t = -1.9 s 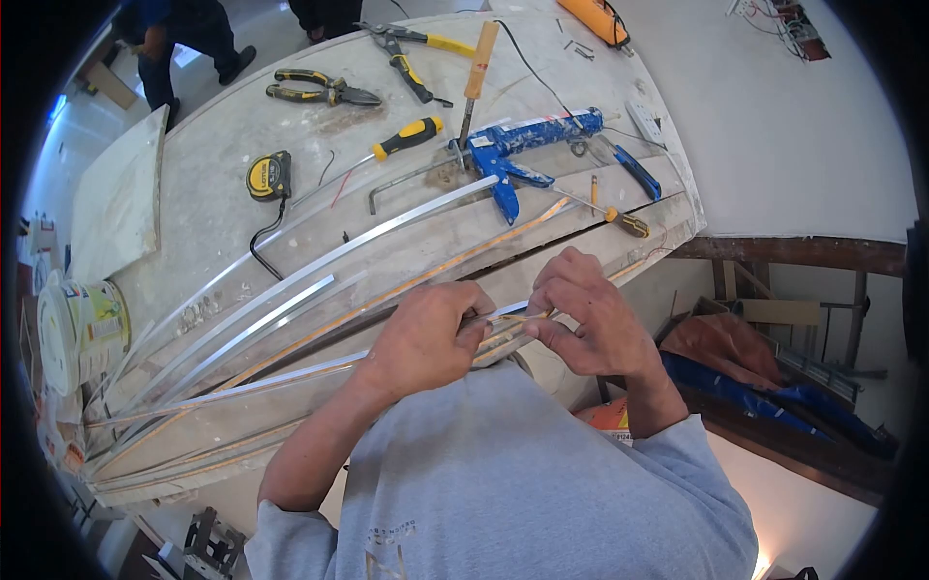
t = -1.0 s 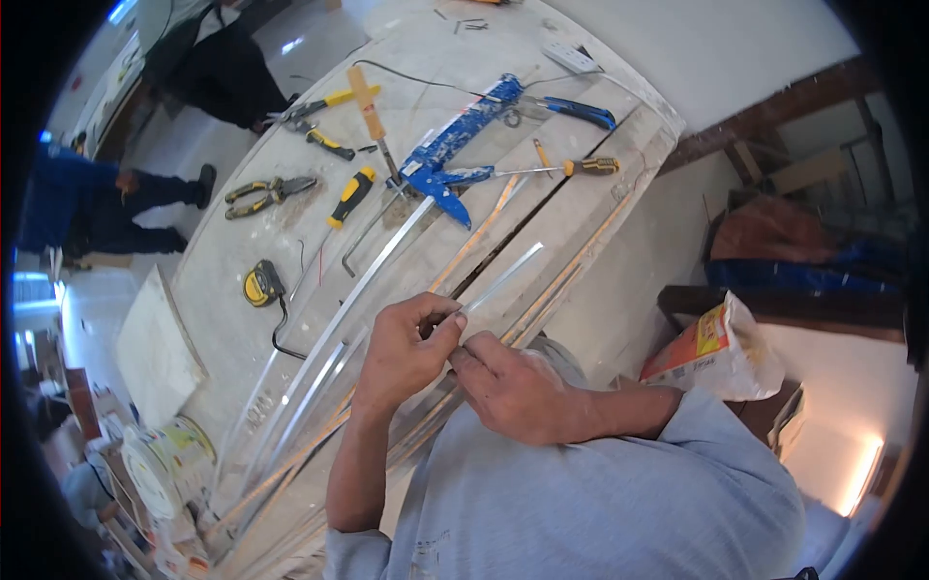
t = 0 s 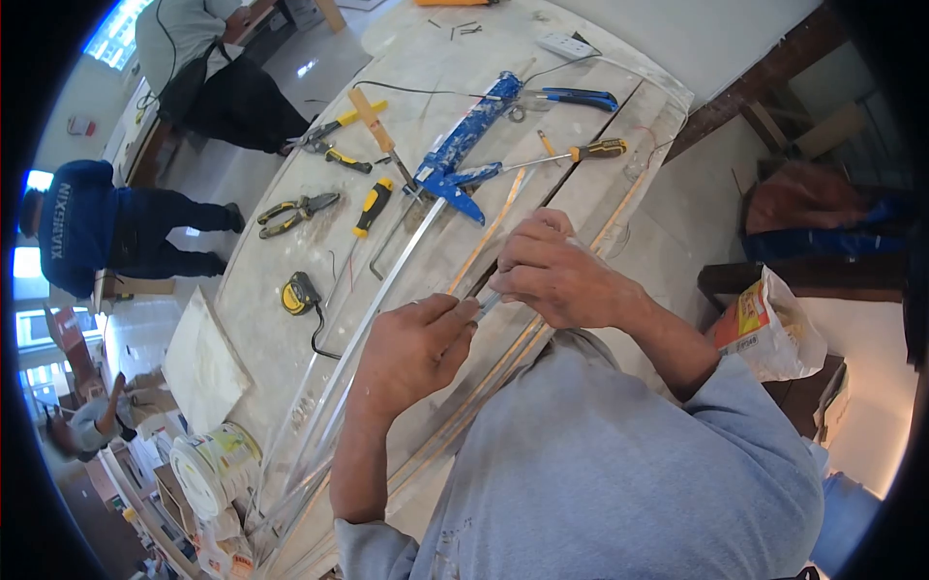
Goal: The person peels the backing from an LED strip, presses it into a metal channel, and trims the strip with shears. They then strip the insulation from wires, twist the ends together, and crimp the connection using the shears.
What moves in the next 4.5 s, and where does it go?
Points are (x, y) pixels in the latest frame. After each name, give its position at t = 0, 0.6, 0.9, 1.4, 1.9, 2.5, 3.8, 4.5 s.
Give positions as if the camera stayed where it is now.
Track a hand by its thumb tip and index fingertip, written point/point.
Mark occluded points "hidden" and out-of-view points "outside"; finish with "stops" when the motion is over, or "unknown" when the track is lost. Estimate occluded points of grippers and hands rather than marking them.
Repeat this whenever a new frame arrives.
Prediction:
small screwdriver with worn yellow and black handle: (575, 154) (575, 154) (575, 154) (575, 154) (557, 156) (592, 208) (507, 137) (507, 137)
long aluminium channel: (348, 420) (370, 401) (372, 411) (381, 410) (401, 392) (398, 394) (367, 412) (356, 458)
orange LED strip: (483, 306) (327, 438) (349, 427) (370, 418) (399, 394) (398, 394) (367, 412) (356, 458)
left hand: (462, 326)/(471, 300) (463, 346)/(467, 337) (471, 343)/(470, 338) (480, 346)/(476, 347) (477, 324)/(476, 319) (476, 328)/(473, 326) (475, 300)/(463, 302) (473, 335)/(460, 317)
right hand: (509, 298)/(502, 288) (522, 305)/(509, 307) (522, 304)/(509, 306) (523, 314)/(520, 307) (558, 160)/(549, 151) (561, 266)/(526, 267) (401, 193)/(391, 188) (404, 210)/(394, 200)

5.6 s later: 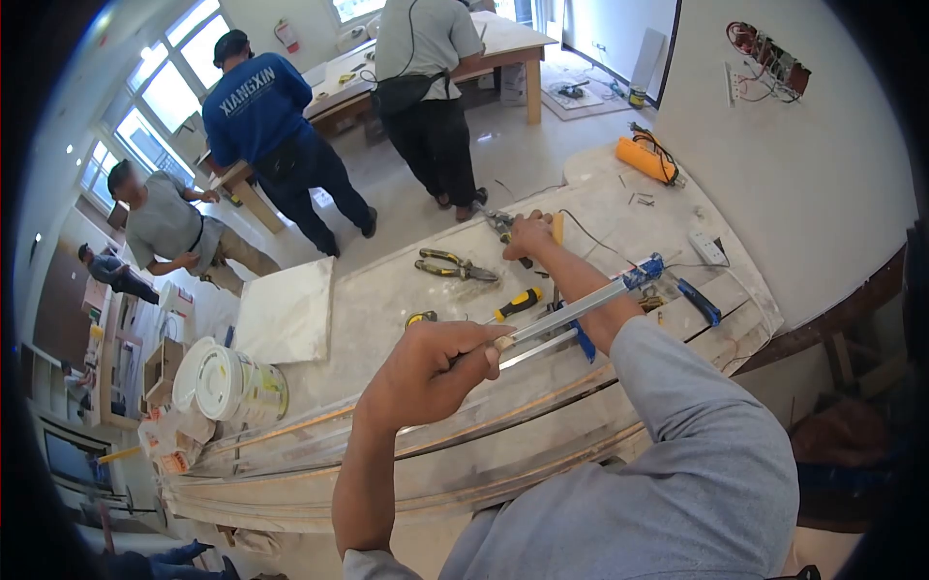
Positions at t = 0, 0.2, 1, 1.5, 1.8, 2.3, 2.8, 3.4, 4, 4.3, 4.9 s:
yellow and black shears: (508, 228) (499, 222) (609, 463) (589, 465) stops
long aluminium channel: (348, 407) (348, 417) (465, 433) (475, 434) stops
orange LED strip: (343, 410) (344, 420) (465, 433) (475, 434) (482, 432) (486, 430) (480, 435) stops
left hand: (494, 349)/(511, 332) (493, 349)/(509, 337) (564, 402)/(571, 388) (563, 411)/(572, 398) stops
right hand: (510, 252)/(527, 224) (499, 232)/(513, 226) (602, 501)/(611, 477) (591, 503)/(602, 478) (591, 503)/(602, 478) (591, 502)/(601, 478) (592, 501)/(603, 476) (591, 501)/(600, 478) stops

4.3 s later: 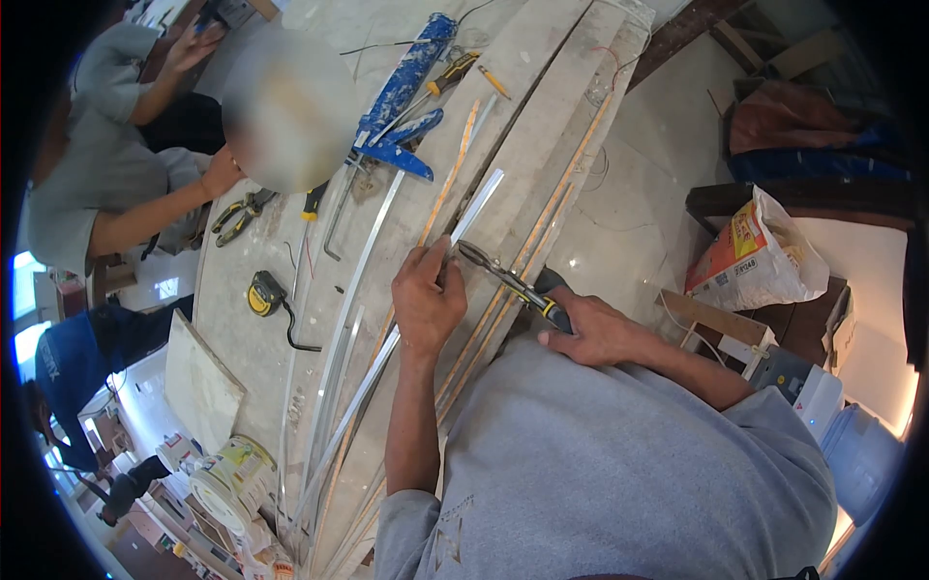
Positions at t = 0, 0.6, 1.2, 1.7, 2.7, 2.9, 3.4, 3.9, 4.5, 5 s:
yellow and black shears: (523, 291) (522, 288) (524, 287) (531, 289) (528, 289) (528, 290) (528, 290) (530, 288) (554, 208) (470, 119)
long aluminium channel: (382, 357) (382, 360) (383, 358) (386, 352) (389, 360) (390, 360) (390, 357) (389, 361) (339, 419) (267, 474)
orange LED strip: (382, 357) (382, 360) (383, 358) (386, 352) (389, 360) (390, 360) (390, 357) (389, 361) (339, 419) (267, 474)
left hand: (451, 258)/(446, 234) (447, 256)/(448, 240) (443, 251)/(447, 233) (445, 255)/(449, 235) (456, 259)/(460, 235) (456, 259)/(461, 237) (457, 260)/(460, 239) (454, 259)/(458, 237) (423, 261)/(420, 245) (289, 277)/(272, 248)
right hand: (544, 336)/(554, 303) (552, 330)/(554, 301) (548, 334)/(557, 305) (559, 340)/(565, 303) (559, 339)/(561, 296) (560, 340)/(560, 296) (559, 342)/(561, 299) (556, 329)/(562, 301) (590, 257)/(587, 192) (527, 138)/(481, 81)

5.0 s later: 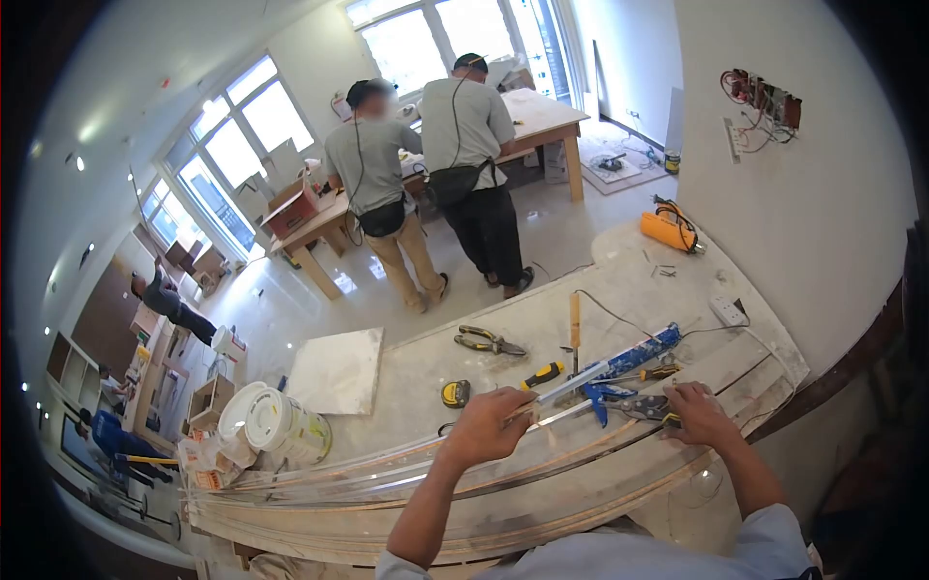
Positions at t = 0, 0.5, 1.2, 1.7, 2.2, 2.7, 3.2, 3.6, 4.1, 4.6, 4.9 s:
long aluminium channel: (406, 463) (411, 456) (399, 460) (369, 455) (350, 466) (351, 455) (349, 448) (348, 445) (353, 447) (366, 443) (361, 459)
orange LED strip: (406, 463) (518, 384) (507, 386) (479, 354) (477, 336) (482, 326) (478, 323) (474, 321) (489, 316) (494, 321) (495, 331)
short aluminium channel piece: hidden hidden hidden (515, 392) (496, 411) (487, 391) (482, 387) (479, 386) (496, 387) (497, 388) (494, 401)
left hand: (531, 413)/(533, 395) (531, 412)/(531, 401) (521, 412)/(516, 407) (496, 404)/(498, 388) (460, 407)/(461, 384) (474, 423)/(464, 377) (463, 407)/(451, 374) (454, 398)/(443, 371) (456, 401)/(451, 374) (460, 403)/(458, 374) (463, 415)/(455, 386)
right hand: (667, 438)/(668, 389) (606, 388)/(616, 332) (554, 406)/(562, 391) (520, 395)/(510, 391) (504, 396)/(480, 379) (501, 383)/(475, 362) (482, 392)/(465, 365) (482, 386)/(463, 361) (476, 381)/(471, 373) (484, 376)/(479, 379) (480, 387)/(481, 390)

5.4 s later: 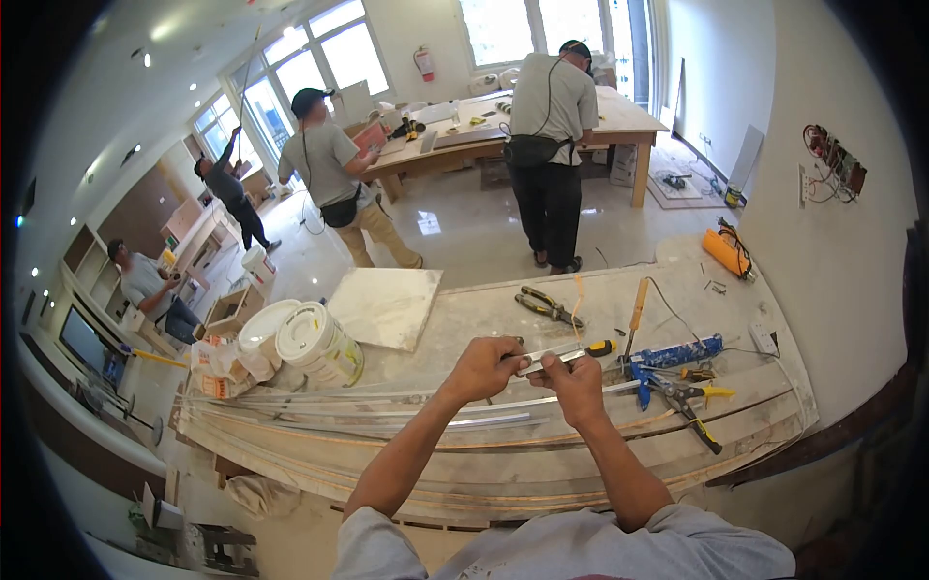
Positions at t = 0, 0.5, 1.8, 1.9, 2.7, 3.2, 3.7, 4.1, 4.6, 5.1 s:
long aluminium channel: (406, 394) (403, 392) (406, 386) (404, 386) (398, 407) (395, 426) (398, 432) (396, 432) (464, 436) (495, 456)
orange LED strip: (578, 302) (576, 304) (563, 310) (561, 310) (550, 342) (578, 347) (579, 397) (558, 421) (468, 436) (495, 456)
short aluminium channel piece: (557, 360) (554, 364) (538, 365) (536, 367) (557, 398) (588, 391) (593, 385) (597, 380) (602, 374) (602, 374)
left hand: (523, 358)/(522, 356) (528, 360)/(523, 364) (520, 359)/(515, 365) (515, 360)/(511, 366) (504, 385)/(500, 389) (510, 402)/(509, 405) (513, 421)/(511, 420) (511, 427)/(502, 428) (541, 440)/(539, 431) (582, 466)/(582, 457)
right hand: (544, 349)/(537, 355) (545, 350)/(535, 357) (538, 357)/(529, 360) (535, 359)/(525, 365) (567, 419)/(577, 411) (587, 405)/(596, 390) (611, 391)/(589, 362) (588, 425)/(582, 417) (628, 433)/(623, 424) (631, 460)/(632, 456)

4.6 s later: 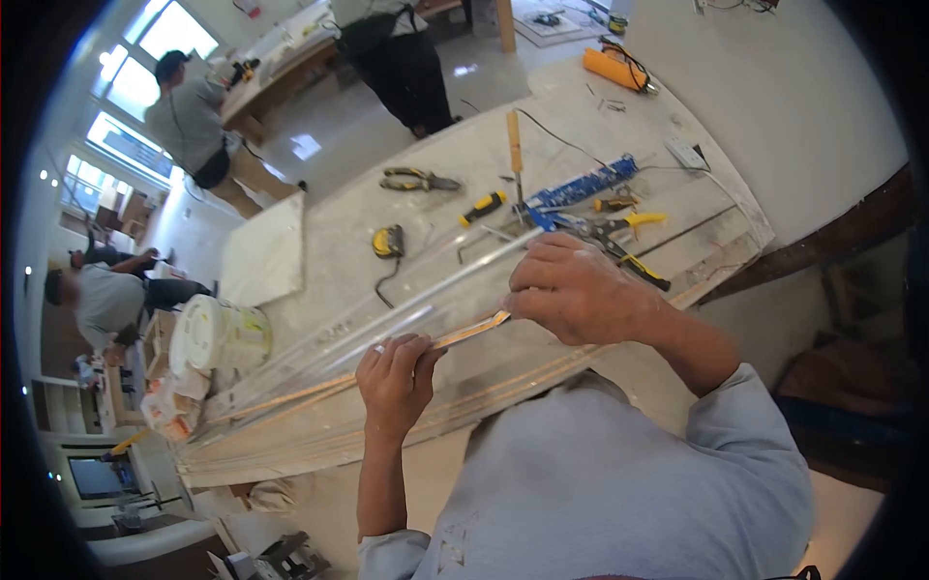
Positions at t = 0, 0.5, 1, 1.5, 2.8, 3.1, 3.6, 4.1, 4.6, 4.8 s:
small screwdriver with worn yellow and black handle: (599, 204) (599, 204) (599, 204) (599, 204) (599, 204) (607, 229) (622, 313) stops
long aluminium channel: (337, 383) (409, 371) (419, 373) (417, 371) (435, 366) (423, 369) stops
orange LED strip: (341, 381) (409, 371) (419, 373) (417, 371) (435, 366) (423, 369) stops
left hand: (436, 345)/(425, 338) (509, 347)/(505, 338) (531, 341)/(527, 336) (530, 339)/(525, 338) (539, 341)/(539, 321) (536, 340)/(534, 327) (537, 340)/(533, 332) stops
right hand: (529, 310)/(516, 303) (563, 326)/(563, 319) (562, 326)/(565, 323) (562, 326)/(570, 325) (599, 193)/(602, 195) (622, 233)/(606, 223) (596, 325)/(608, 319) (593, 325)/(598, 316) (599, 325)/(594, 311) (602, 323)/(593, 309)

